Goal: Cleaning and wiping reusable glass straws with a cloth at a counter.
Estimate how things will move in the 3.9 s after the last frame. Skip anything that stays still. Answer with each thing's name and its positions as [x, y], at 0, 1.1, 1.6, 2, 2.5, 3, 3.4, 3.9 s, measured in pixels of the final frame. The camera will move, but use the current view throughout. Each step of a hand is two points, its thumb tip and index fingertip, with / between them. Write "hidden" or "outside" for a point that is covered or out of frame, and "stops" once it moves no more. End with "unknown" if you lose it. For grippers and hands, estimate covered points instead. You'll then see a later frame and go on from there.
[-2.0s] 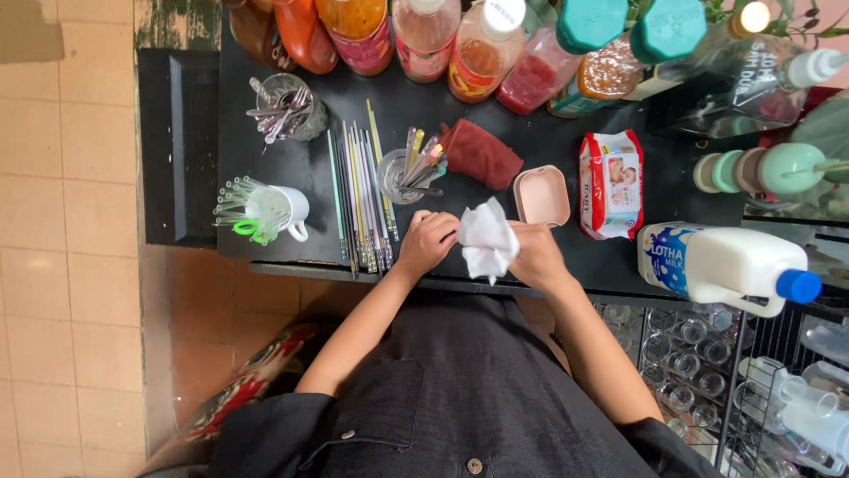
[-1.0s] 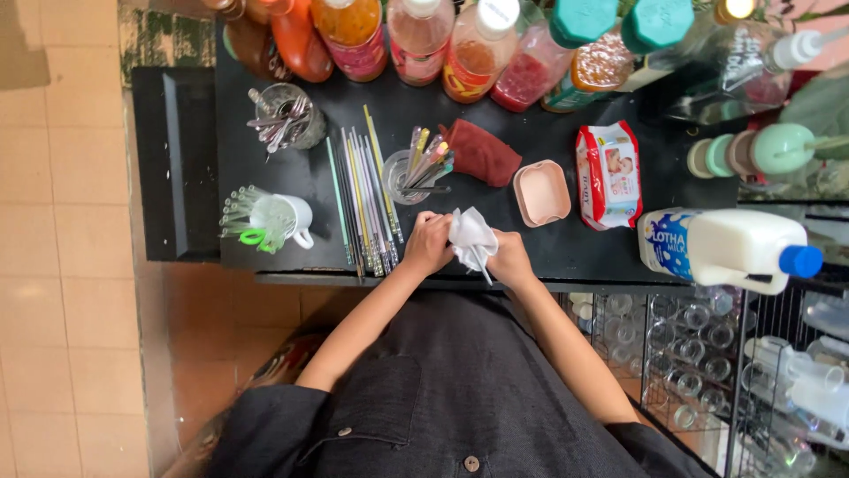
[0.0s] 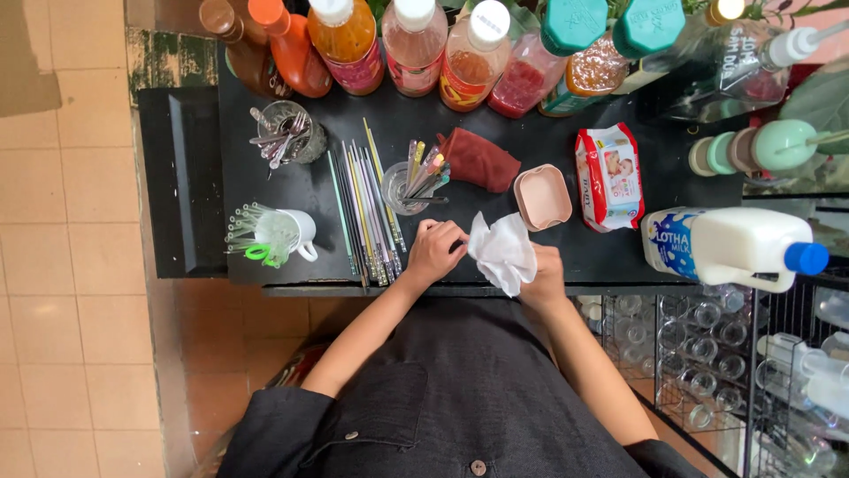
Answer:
white wet wipe: [503, 252] [499, 257] [514, 243] [491, 237] [496, 231] [546, 227] [516, 223] [559, 185]
gray glass straw: hidden hidden hidden [492, 245] [485, 244] [504, 240] [496, 245] [441, 170]
left hand: [467, 248]/[463, 242] [472, 244]/[469, 238] [473, 244]/[474, 236] [477, 245]/[480, 236] [476, 252]/[465, 244] [480, 248]/[474, 245] [462, 273]/[464, 268] [398, 283]/[398, 274]
right hand: [494, 265]/[494, 253] [500, 273]/[501, 268] [500, 262]/[501, 247] [488, 249]/[487, 244] [482, 247]/[483, 245] [523, 233]/[530, 224] [507, 235]/[508, 222] [550, 189]/[557, 162]

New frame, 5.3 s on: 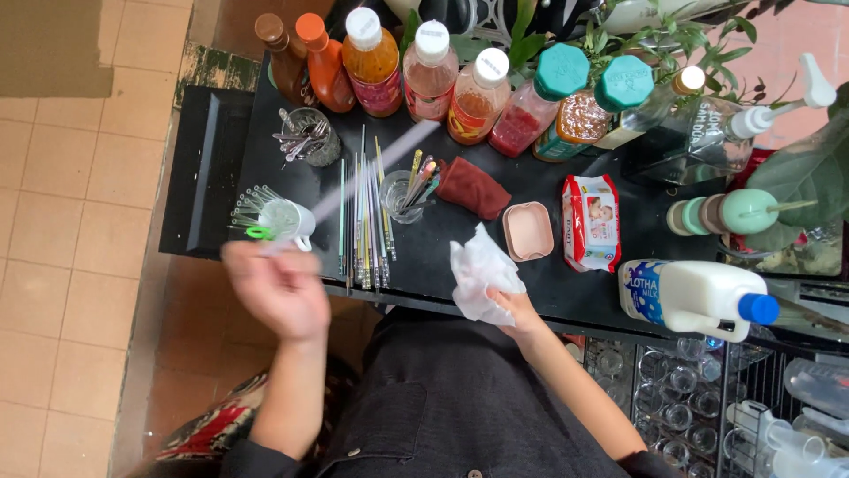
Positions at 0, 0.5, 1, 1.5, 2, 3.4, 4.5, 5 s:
white wet wipe: [483, 275] [498, 259] [477, 270] [478, 273] [473, 275] [462, 261] [469, 256] [488, 254]
pale lavender glass straw: [350, 187] [480, 275] [460, 272] hidden hidden hidden hidden [460, 263]
left hand: [243, 252]/[261, 260] [445, 287]/[442, 278] [453, 271]/[453, 264] [450, 266]/[452, 261] [450, 274]/[448, 265] [455, 271]/[454, 261] [447, 266]/[450, 261] [457, 270]/[447, 263]
right hand: [490, 292]/[475, 258] [485, 277]/[485, 267] [462, 280]/[463, 280] [466, 280]/[469, 270] [459, 287]/[463, 277] [467, 276]/[463, 268] [464, 270]/[463, 259] [471, 259]/[476, 254]

